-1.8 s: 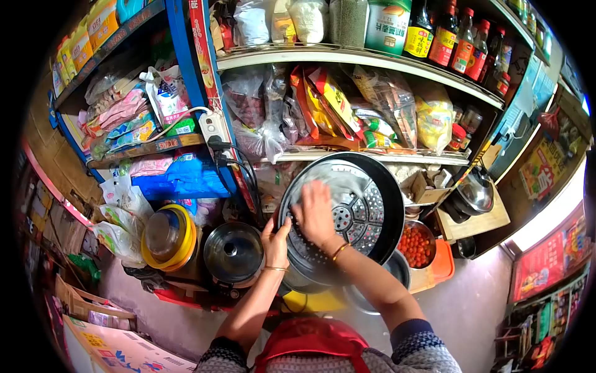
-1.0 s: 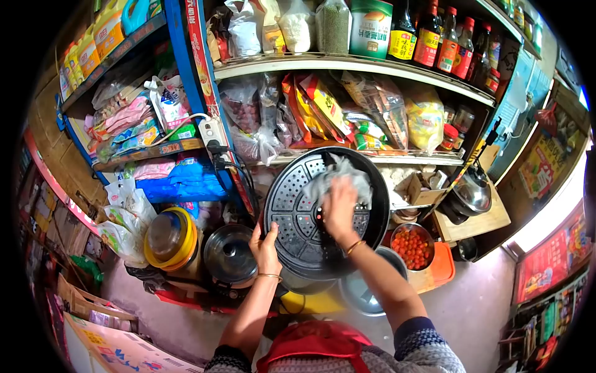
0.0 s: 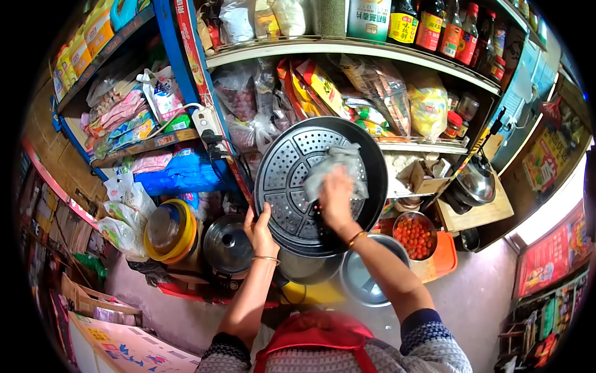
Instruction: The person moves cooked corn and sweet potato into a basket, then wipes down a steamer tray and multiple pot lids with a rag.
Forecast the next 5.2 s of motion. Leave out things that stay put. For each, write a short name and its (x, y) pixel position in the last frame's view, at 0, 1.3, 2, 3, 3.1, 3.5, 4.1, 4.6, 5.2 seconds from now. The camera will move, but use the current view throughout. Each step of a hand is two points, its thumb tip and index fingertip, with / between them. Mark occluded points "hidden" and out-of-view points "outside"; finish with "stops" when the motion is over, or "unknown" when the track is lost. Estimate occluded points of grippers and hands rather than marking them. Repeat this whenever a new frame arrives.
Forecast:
black perforated steamer tray: (320, 186) (310, 172) (305, 167) (322, 179) (320, 172) (324, 172) (326, 169) (323, 161) (312, 166)
grey rag: (335, 172) (335, 161) (319, 201) (303, 200) (307, 211) (343, 199) (297, 215) (316, 205) (305, 228)
left hand: (268, 205)/(262, 193) (257, 194)/(246, 179) (253, 195)/(239, 180) (269, 197)/(258, 185) (267, 196)/(257, 183) (271, 195)/(261, 182) (273, 191)/(260, 177) (260, 192)/(253, 180) (249, 204)/(245, 191)
right hand: (322, 194)/(323, 176) (337, 183)/(334, 161) (320, 209)/(325, 191) (317, 194)/(320, 185) (313, 219)/(317, 202) (348, 206)/(351, 202) (310, 226)/(315, 221) (324, 216)/(315, 202) (333, 213)/(348, 202)

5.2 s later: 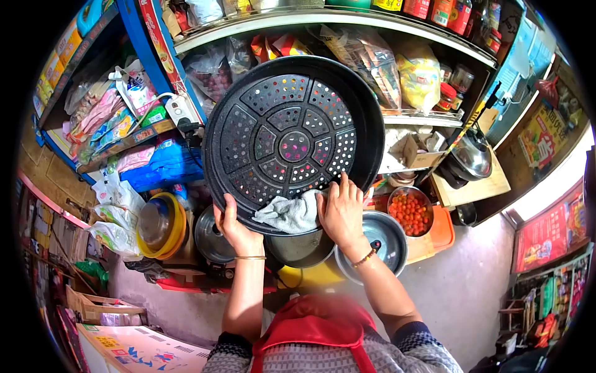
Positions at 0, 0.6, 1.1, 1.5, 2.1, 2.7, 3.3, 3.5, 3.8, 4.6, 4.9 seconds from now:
black perforated steamer tray: (293, 146) (296, 145) (298, 146) (298, 148) (323, 162) (323, 167) (294, 173) (297, 177) (293, 194) (292, 179) (335, 186)
grey rag: (291, 213) (291, 213) (291, 213) (291, 213) (279, 177) (282, 172) (334, 142) (349, 149) (301, 152) (345, 171) (327, 144)
left hand: (227, 194)/(223, 180) (228, 195)/(224, 180) (228, 196)/(223, 180) (230, 194)/(224, 180) (259, 187)/(255, 176) (255, 182)/(254, 171) (237, 191)/(224, 171) (250, 188)/(227, 158) (274, 158)/(276, 131) (237, 183)/(231, 170) (272, 180)/(272, 171)
right hand: (320, 196)/(336, 183) (322, 198)/(338, 184) (323, 196)/(339, 188) (322, 199)/(332, 193) (284, 203)/(271, 185) (288, 188)/(275, 170) (348, 136)/(355, 122) (352, 142)/(356, 128) (314, 140)/(304, 118) (354, 162)/(351, 153) (292, 167)/(294, 146)

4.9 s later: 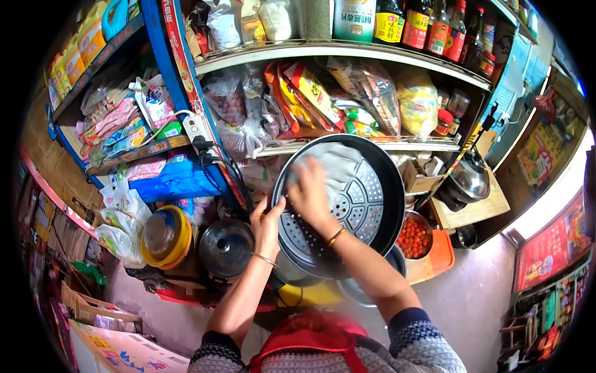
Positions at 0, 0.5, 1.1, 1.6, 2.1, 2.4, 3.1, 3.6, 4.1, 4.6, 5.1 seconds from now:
black perforated steamer tray: (337, 206) (322, 202) (306, 184) (323, 173) (322, 175) (316, 171) (328, 173) (340, 195) (311, 177) (341, 187) (313, 152)
grey rag: (331, 168) (338, 152) (360, 160) (307, 231) (291, 227) (305, 230) (323, 180) (303, 166) (347, 165) (310, 158) (335, 193)
left hand: (280, 198)/(280, 191) (266, 199)/(264, 186) (256, 188)/(244, 170) (273, 186)/(257, 166) (262, 191)/(250, 173) (250, 188)/(241, 170) (262, 182)/(260, 168) (271, 189)/(272, 177) (248, 184)/(245, 169) (275, 181)/(271, 165) (260, 173)/(241, 151)
right hand: (298, 188)/(301, 169) (320, 169)/(318, 149) (348, 180)/(349, 173) (289, 235)/(300, 218) (286, 248)/(280, 223) (301, 256)/(292, 234) (312, 220)/(302, 199) (293, 217)/(278, 201) (335, 195)/(326, 173) (299, 193)/(281, 181) (317, 212)/(317, 191)

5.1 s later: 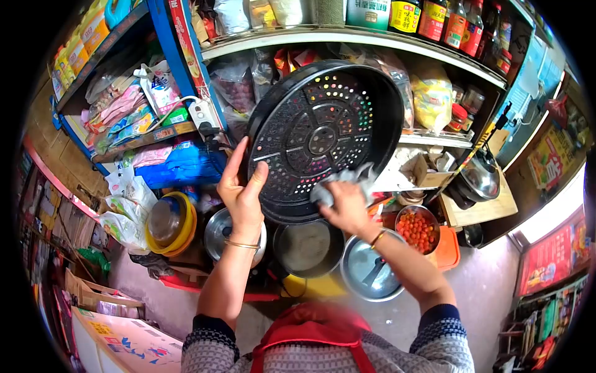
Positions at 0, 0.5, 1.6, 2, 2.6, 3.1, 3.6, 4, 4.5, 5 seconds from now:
black perforated steamer tray: (323, 142) (322, 167) (352, 170) (387, 183) (369, 195) (345, 163) (329, 164) (330, 164) (340, 148) (341, 165)
grey rag: (345, 185) (354, 186) (385, 235) (436, 203) (392, 157) (370, 173) (373, 172) (389, 171) (335, 198) (424, 150)
left hand: (266, 162)/(247, 139) (273, 171)/(262, 154) (320, 248)/(326, 225) (363, 192)/(338, 203) (314, 173)/(326, 192) (275, 167)/(296, 164) (255, 171)/(278, 164) (244, 180)/(274, 162) (258, 175)/(304, 160) (233, 186)/(266, 170)
right hand: (325, 204)/(326, 182) (349, 201)/(351, 164) (380, 223)/(379, 223) (452, 190)/(434, 179) (370, 178)/(383, 152) (340, 201)/(356, 166) (348, 194)/(364, 164) (373, 188)/(384, 165) (307, 236)/(313, 201) (419, 159)/(440, 137)

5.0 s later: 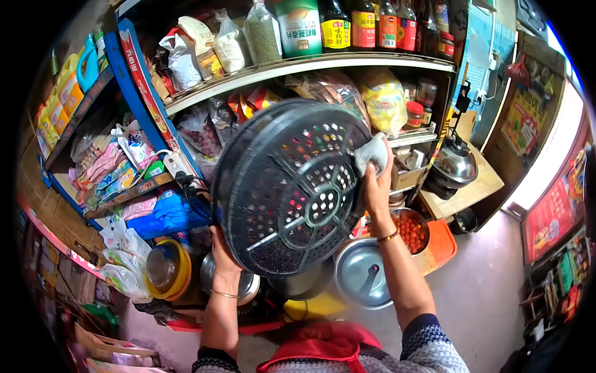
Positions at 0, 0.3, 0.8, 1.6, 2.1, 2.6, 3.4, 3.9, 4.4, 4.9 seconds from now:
black perforated steamer tray: (293, 188) (299, 203) (291, 229) (360, 210) (358, 238) (334, 275) (377, 358) (369, 319) (353, 298) hidden
grey rag: (371, 156) (344, 150) (299, 186) hidden hidden (362, 223) (384, 327) (395, 297) stops
left hand: (207, 224)/(233, 206) (239, 221)/(245, 240) (262, 255)/(262, 243) (355, 275)/(332, 270) (355, 292)/(332, 287) (291, 324)/(303, 307) outside (356, 343)/(362, 337) (345, 305)/(354, 299) (368, 273)/(372, 270)
right hand: (367, 166)/(384, 139) (344, 168)/(344, 131) (304, 192)/(289, 168) (364, 227)/(339, 227) (422, 204)/(398, 205) (363, 218)/(352, 215) (384, 327)/(382, 327) (394, 296)/(390, 297) (389, 288)/(384, 289) (391, 292)/(387, 295)

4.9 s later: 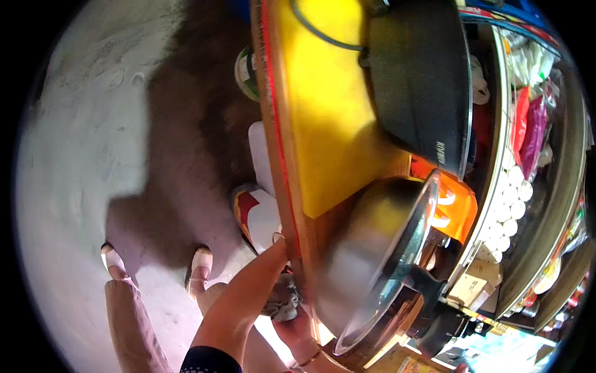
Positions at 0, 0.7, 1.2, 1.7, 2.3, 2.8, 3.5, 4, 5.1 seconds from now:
grey rag: (282, 298) outside (449, 306) (460, 326) (540, 325) hidden (530, 316) (554, 306) hidden
glass pot lid with black handle: (396, 270) (396, 270) (404, 262) (450, 289) (539, 294) (562, 316) hidden (565, 296) hidden
left hand: (314, 223)/(315, 229) (425, 276)/(437, 247) (408, 293)/(425, 268) (470, 297)/(473, 271) (559, 275)/(552, 287) unknown
right hand: (298, 297)/(288, 287) (359, 370)/(351, 356) (445, 318)/(449, 301) (455, 335)/(461, 324) (530, 343)/(538, 331) unknown

